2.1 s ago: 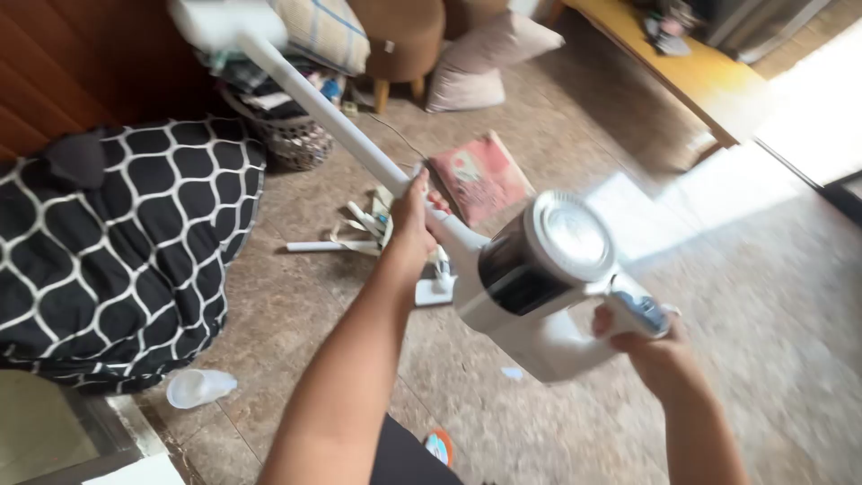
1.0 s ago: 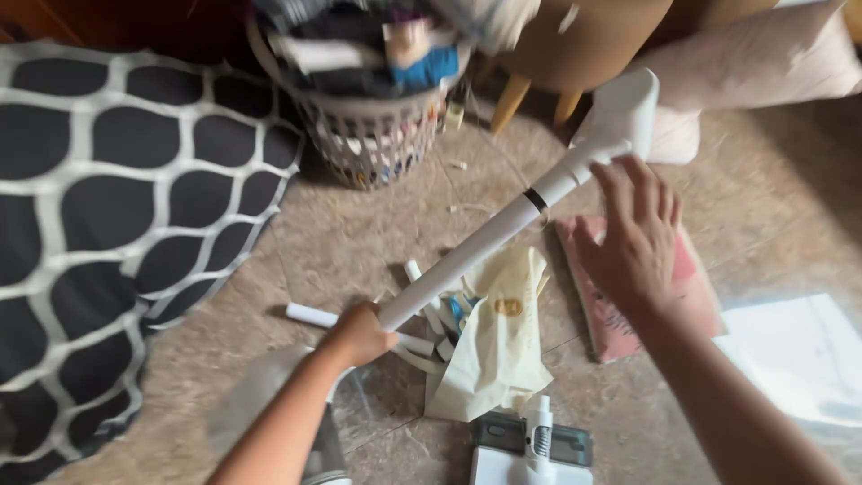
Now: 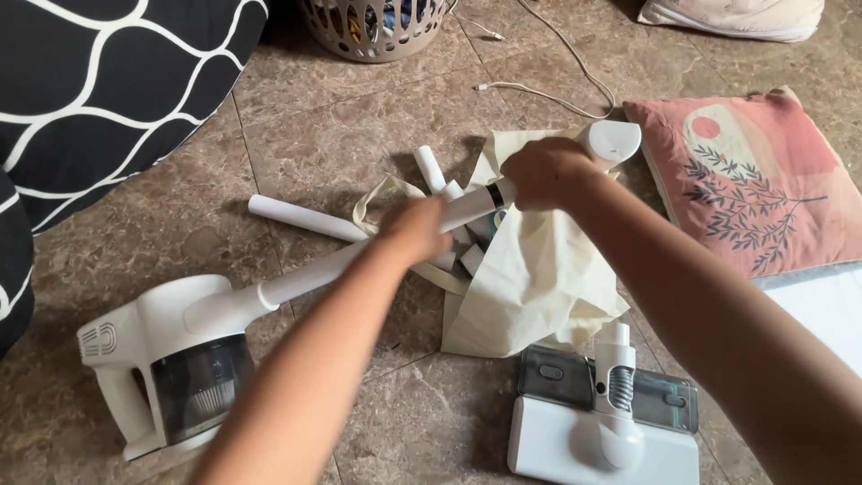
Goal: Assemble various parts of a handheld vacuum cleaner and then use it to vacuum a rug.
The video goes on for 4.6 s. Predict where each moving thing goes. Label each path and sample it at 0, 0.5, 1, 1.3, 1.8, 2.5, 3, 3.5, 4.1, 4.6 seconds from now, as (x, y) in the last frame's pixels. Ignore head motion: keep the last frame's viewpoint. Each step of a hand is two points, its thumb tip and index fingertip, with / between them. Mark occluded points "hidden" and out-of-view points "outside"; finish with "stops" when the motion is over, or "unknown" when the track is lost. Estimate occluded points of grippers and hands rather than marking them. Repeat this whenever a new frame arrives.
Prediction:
white handheld vacuum body: (168, 357) (176, 352) (176, 357) (167, 364) (154, 362) (157, 367) (141, 376) (127, 376) (124, 375) (123, 370)
white extension tube: (370, 252) (373, 248) (371, 249) (367, 249) (362, 254) (358, 251) (340, 249) (344, 246) (338, 241) (332, 235)
small white T-shaped nozzle: (593, 151) (626, 174) (606, 165) (595, 148) (725, 130) (715, 197) (685, 291) (725, 284) stops
blue mop pad: (539, 224) (539, 224) (539, 224) (539, 224) (539, 224) (539, 224) (539, 224) (539, 224) (553, 215) (622, 199)
cream tote bag: (532, 269) (532, 269) (532, 269) (532, 269) (532, 269) (532, 269) (532, 269) (575, 252) (602, 222) (608, 219)
left hand: (442, 240)/(437, 220) (445, 230)/(449, 223) (443, 234)/(446, 222) (440, 232)/(443, 220) (431, 232)/(435, 223) (424, 232)/(430, 216) (410, 222)/(415, 205) (414, 218)/(421, 199) (410, 217)/(414, 199) (406, 212)/(409, 193)
right hand: (530, 201)/(523, 189) (527, 194)/(524, 182) (530, 195)/(521, 188) (525, 177)/(519, 168) (629, 156)/(650, 130) (612, 233)/(626, 193) (650, 278)/(660, 259) (561, 305)/(561, 282) (553, 252)/(520, 246) (626, 224)/(615, 213)

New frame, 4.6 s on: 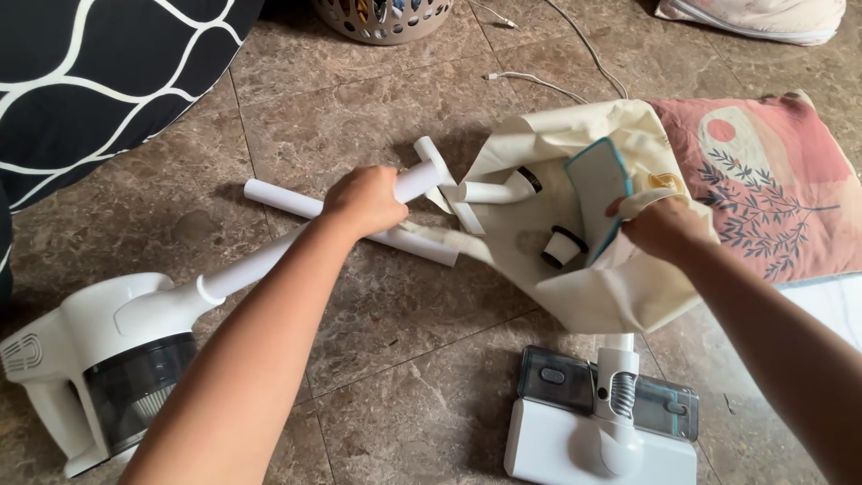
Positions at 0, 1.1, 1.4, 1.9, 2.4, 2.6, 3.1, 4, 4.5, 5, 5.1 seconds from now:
white handheld vacuum body: (105, 361) (116, 351) (117, 351) (107, 352) (120, 355) (137, 356) (164, 343) (198, 337) (305, 287) stops
white extension tube: (318, 232) (326, 231) (334, 230) (327, 233) (343, 236) (352, 242) (379, 252) (413, 260) (504, 186) (536, 158) (547, 143)
white floor mop head with water tank: (606, 418) (604, 405) (589, 270) (554, 252) (547, 247) (539, 248) (566, 256) (502, 266) stops
blue mop pad: (599, 195) (548, 170) stops
cream tote bag: (586, 216) (574, 161) stops
left hand: (392, 210)/(396, 191) (399, 211)/(403, 191) (403, 214)/(405, 192) (400, 214)/(403, 192) (410, 218)/(412, 203) (419, 222)/(420, 212) (444, 240)/(444, 228) (481, 260)/(482, 234) (371, 270)/(366, 236) (382, 254)/(382, 233) (380, 253)/(382, 230)
right hand: (619, 224)/(608, 213) (601, 346)/(620, 333) (635, 230)/(653, 218) (586, 208)/(607, 186) (591, 197)/(609, 176) (582, 188)/(618, 170) (594, 195)/(632, 164) (510, 223)/(504, 221) (601, 120)/(596, 144) (589, 123)/(586, 128) (595, 114)/(595, 115)

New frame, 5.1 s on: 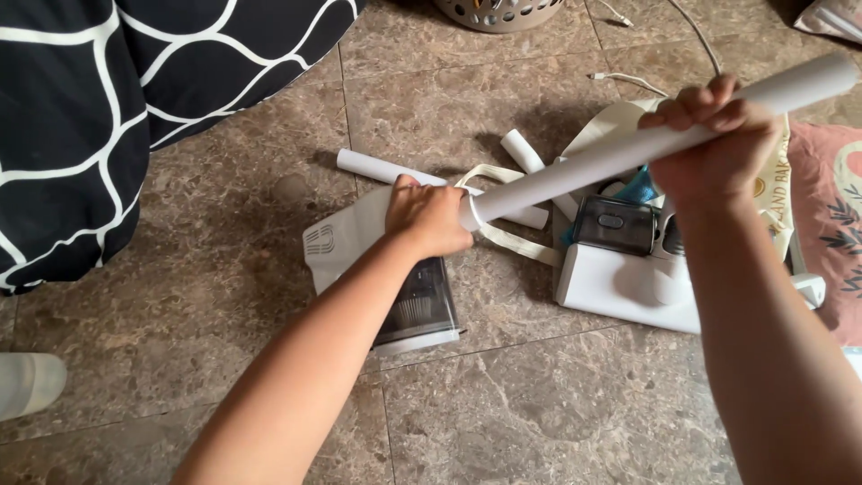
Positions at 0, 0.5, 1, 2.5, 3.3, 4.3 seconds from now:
white handheld vacuum body: (384, 269) (383, 280) (401, 297) (387, 296) (402, 356) (655, 162)
white extension tube: (660, 141) (645, 187) (687, 287) (750, 209) (788, 205) (844, 287)
left hand: (456, 241)/(458, 217) (461, 249)/(468, 229) (486, 293)/(495, 279) (451, 269)/(444, 247) (468, 364)/(461, 326) (409, 176)/(415, 172)
right hand: (723, 113)/(722, 114) (643, 187)/(649, 173) (547, 303)/(544, 285) (612, 233)/(623, 198) (705, 207)/(713, 182) (716, 136)/(728, 91)

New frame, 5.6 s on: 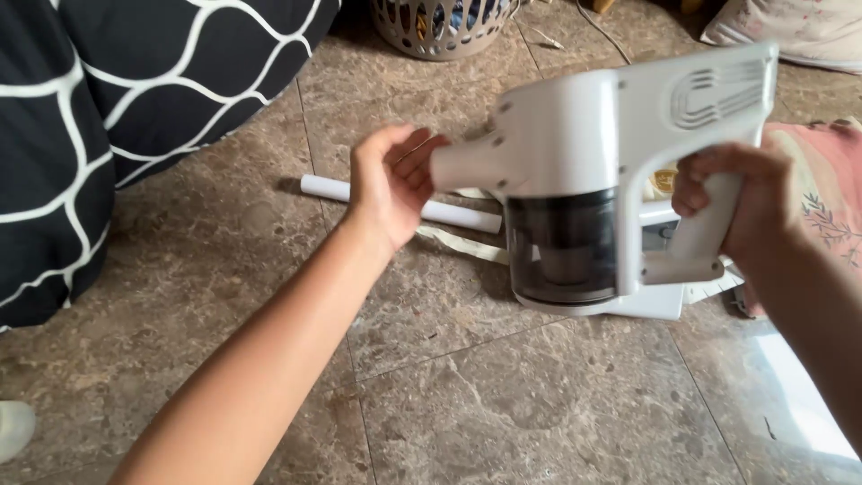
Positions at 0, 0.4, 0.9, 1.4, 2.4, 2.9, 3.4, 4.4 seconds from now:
white handheld vacuum body: (599, 182) (508, 208) (376, 243) (380, 260) (355, 251) (360, 242) stops
white crevice nozzle: (478, 191) (478, 191) (478, 191) (478, 191) (471, 190) (456, 200) (587, 136) (454, 262)
left hand: (398, 128)/(424, 139) (458, 143)/(455, 129) (423, 192)/(399, 178) (418, 212)/(396, 199) (376, 192)/(352, 180) (375, 185)/(354, 175) (366, 185)/(346, 174) (379, 190)/(353, 177)
right hand: (701, 164)/(695, 160) (572, 231)/(559, 225) (475, 256)/(474, 245) (544, 216)/(539, 207) (509, 200)/(496, 211) (510, 216)/(508, 195) (632, 155)/(638, 144) (560, 236)/(570, 214)

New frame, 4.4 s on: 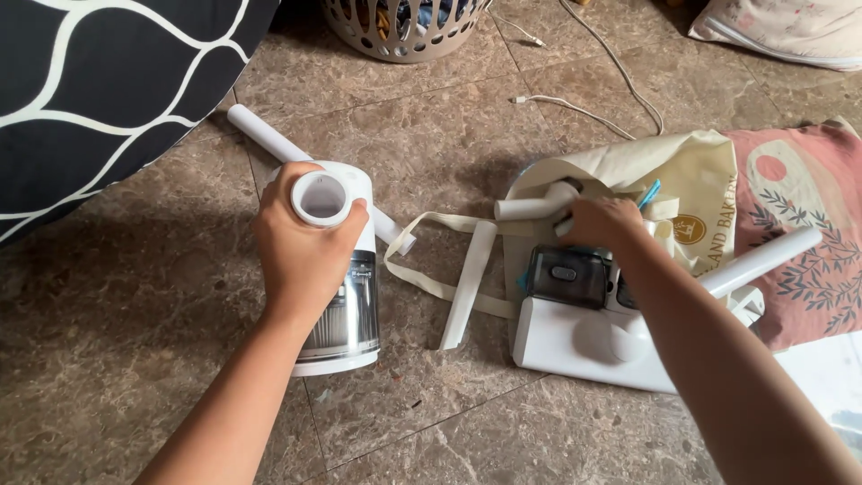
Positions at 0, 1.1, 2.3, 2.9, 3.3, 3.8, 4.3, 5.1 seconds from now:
white handheld vacuum body: (333, 269) (327, 258) (314, 264) (302, 267) (307, 267) (313, 260) (313, 257) (315, 253)
white floor mop head with water tank: (606, 321) (606, 320) (652, 314) (575, 291) (584, 301) (555, 308) (557, 302) (547, 299)
blue mop pad: hidden hidden (638, 281) (577, 268) (592, 276) (571, 273) (579, 266) (584, 262)
left hand: (362, 203)/(329, 186) (352, 196)/(322, 178) (342, 201)/(318, 191) (338, 206)/(307, 191) (338, 205)/(306, 183) (347, 199)/(317, 180) (346, 196)/(316, 177) (348, 193)/(319, 171)
right hand: (559, 244)/(569, 219) (624, 216)/(628, 216) (772, 166)/(726, 147) (617, 178)/(585, 167) (643, 213)/(627, 217) (506, 303)/(529, 248) (535, 274)/(535, 252) (598, 233)/(586, 239)

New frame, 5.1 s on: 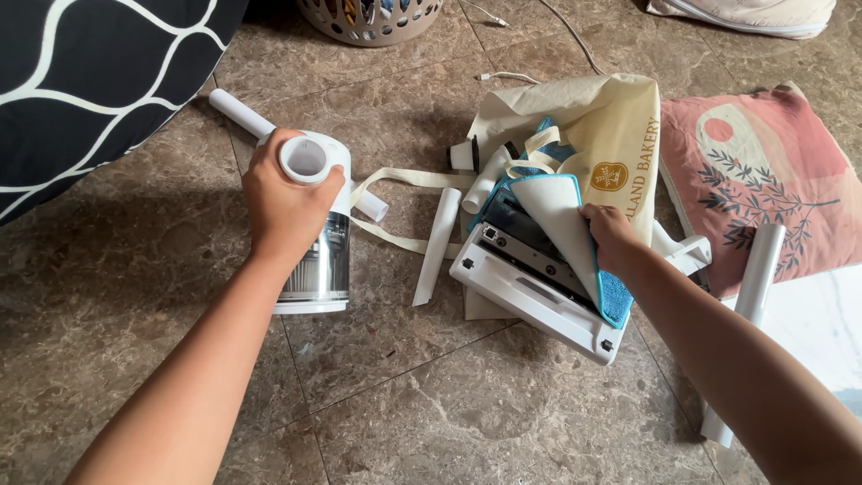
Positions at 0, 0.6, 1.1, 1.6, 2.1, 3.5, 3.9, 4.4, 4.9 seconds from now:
white handheld vacuum body: (311, 226) (312, 225) (307, 224) (303, 223) (305, 224) (297, 221) (277, 234) (260, 230) (264, 236)
white floor mop head with water tank: (541, 276) (540, 275) (537, 272) (527, 267) (540, 264) (587, 246) (598, 242) stops
blue mop pad: (572, 236) (556, 244) (571, 219) (573, 218) (592, 224) (603, 209) stops
white crevice nozzle: (436, 247) (436, 247) (436, 247) (436, 247) (436, 247) (436, 247) (436, 247) (436, 247) (409, 172)
left hand: (339, 169)/(311, 149) (341, 169)/(314, 151) (337, 169)/(310, 151) (329, 167)/(305, 148) (332, 167)/(306, 147) (322, 166)/(298, 147) (294, 174)/(266, 154) (274, 169)/(248, 154) (282, 178)/(255, 163)
right hand: (583, 206)/(573, 213) (526, 268)/(533, 231) (565, 211)/(578, 208) (569, 206)/(573, 209) (597, 206)/(596, 213) (590, 229)/(597, 202) (621, 235)/(603, 197) (471, 230)/(444, 212) (423, 215)/(430, 207)

